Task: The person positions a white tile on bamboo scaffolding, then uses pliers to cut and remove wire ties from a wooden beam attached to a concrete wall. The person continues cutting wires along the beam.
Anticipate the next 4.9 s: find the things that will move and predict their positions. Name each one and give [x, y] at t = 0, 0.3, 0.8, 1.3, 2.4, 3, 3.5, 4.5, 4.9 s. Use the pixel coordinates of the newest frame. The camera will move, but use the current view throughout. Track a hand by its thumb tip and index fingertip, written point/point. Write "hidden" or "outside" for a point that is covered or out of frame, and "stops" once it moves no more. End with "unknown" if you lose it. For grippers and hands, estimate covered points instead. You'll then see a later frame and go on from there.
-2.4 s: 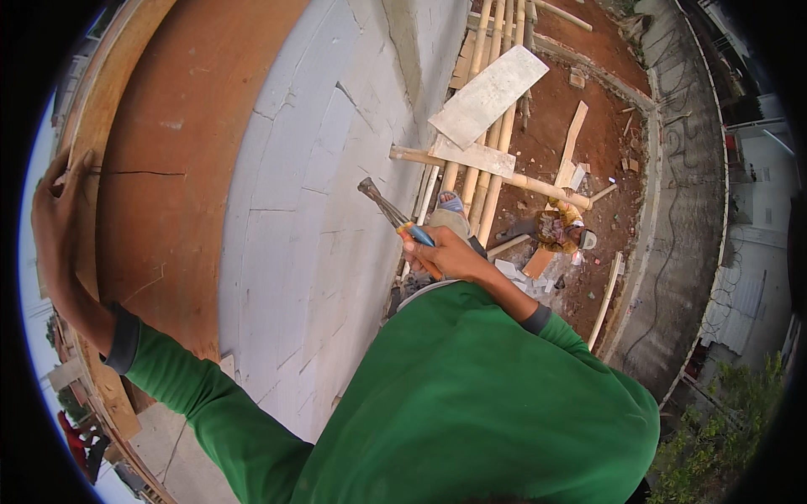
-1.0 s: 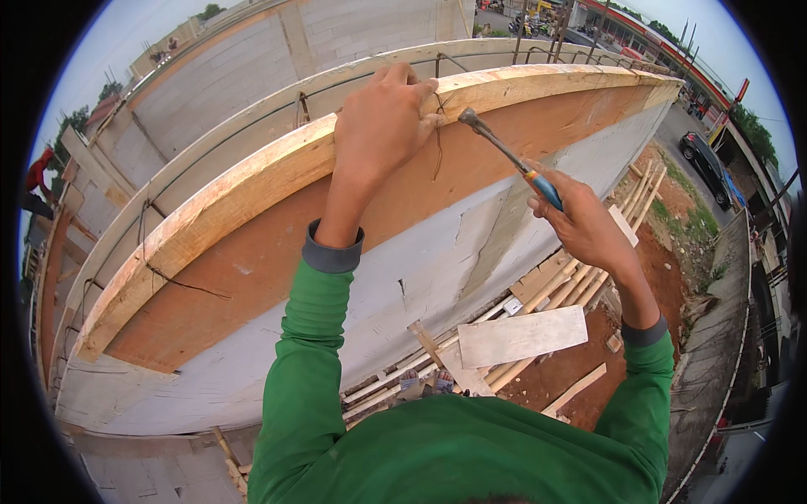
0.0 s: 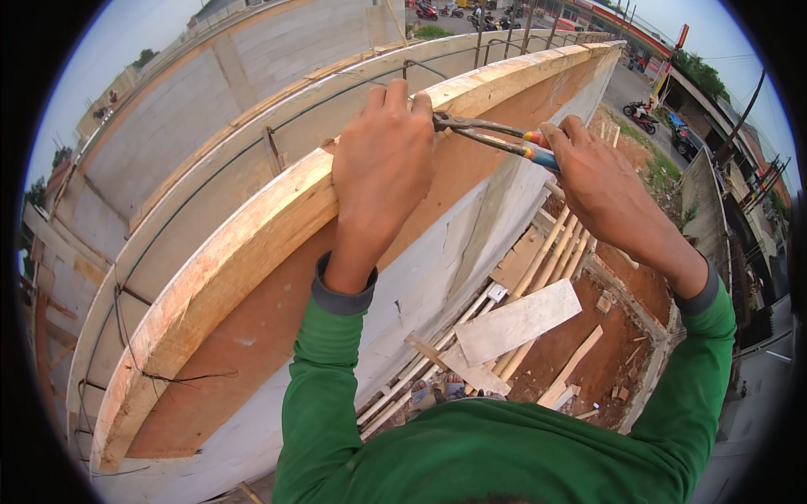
pliers with blue and orange handles: [502, 136] [506, 143] [515, 122] [513, 156] [508, 154] [512, 146] [508, 149] [505, 173] [539, 228]
left hand: [418, 129]/[415, 109] [426, 134]/[420, 108] [433, 144]/[427, 98] [426, 141]/[422, 98] [423, 142]/[422, 99] [423, 154]/[415, 97] [425, 151]/[414, 101] [425, 138]/[411, 104] [434, 145]/[406, 93]
right hand: [571, 170]/[556, 139] [550, 170]/[571, 167] [577, 133]/[572, 107] [553, 206]/[577, 199] [547, 189]/[573, 212] [579, 166]/[584, 156] [551, 196]/[571, 206] [535, 200]/[539, 218] [561, 256]/[548, 269]

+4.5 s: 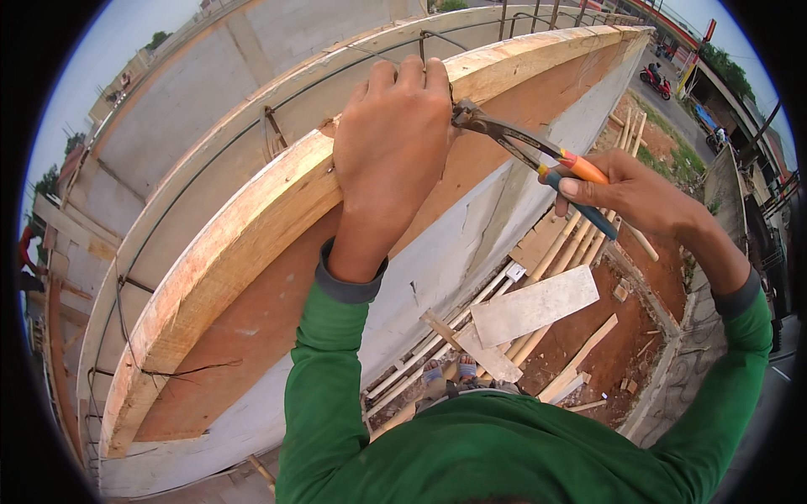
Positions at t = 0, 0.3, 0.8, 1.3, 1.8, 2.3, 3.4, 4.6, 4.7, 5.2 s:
pliers with blue and orange handles: [532, 154] [565, 216] [508, 397] [550, 344] [593, 275] [612, 224] [585, 70] [589, 58] stops
left hand: [442, 110]/[427, 72] [453, 119]/[421, 60] [408, 70]/[347, 52] [393, 85]/[342, 61] [454, 32]/[408, 3] [586, 61]/[576, 38] [587, 61]/[581, 55] [578, 50]/[585, 32] [576, 48]/[583, 32] [572, 45]/[582, 29]
right hand: [564, 187]/[566, 206] [586, 250]/[571, 261] [520, 429]/[515, 438] [530, 421]/[525, 429] [591, 283]/[585, 289] [612, 232]/[604, 234] [580, 82]/[568, 73] [571, 54]/[569, 52] stops

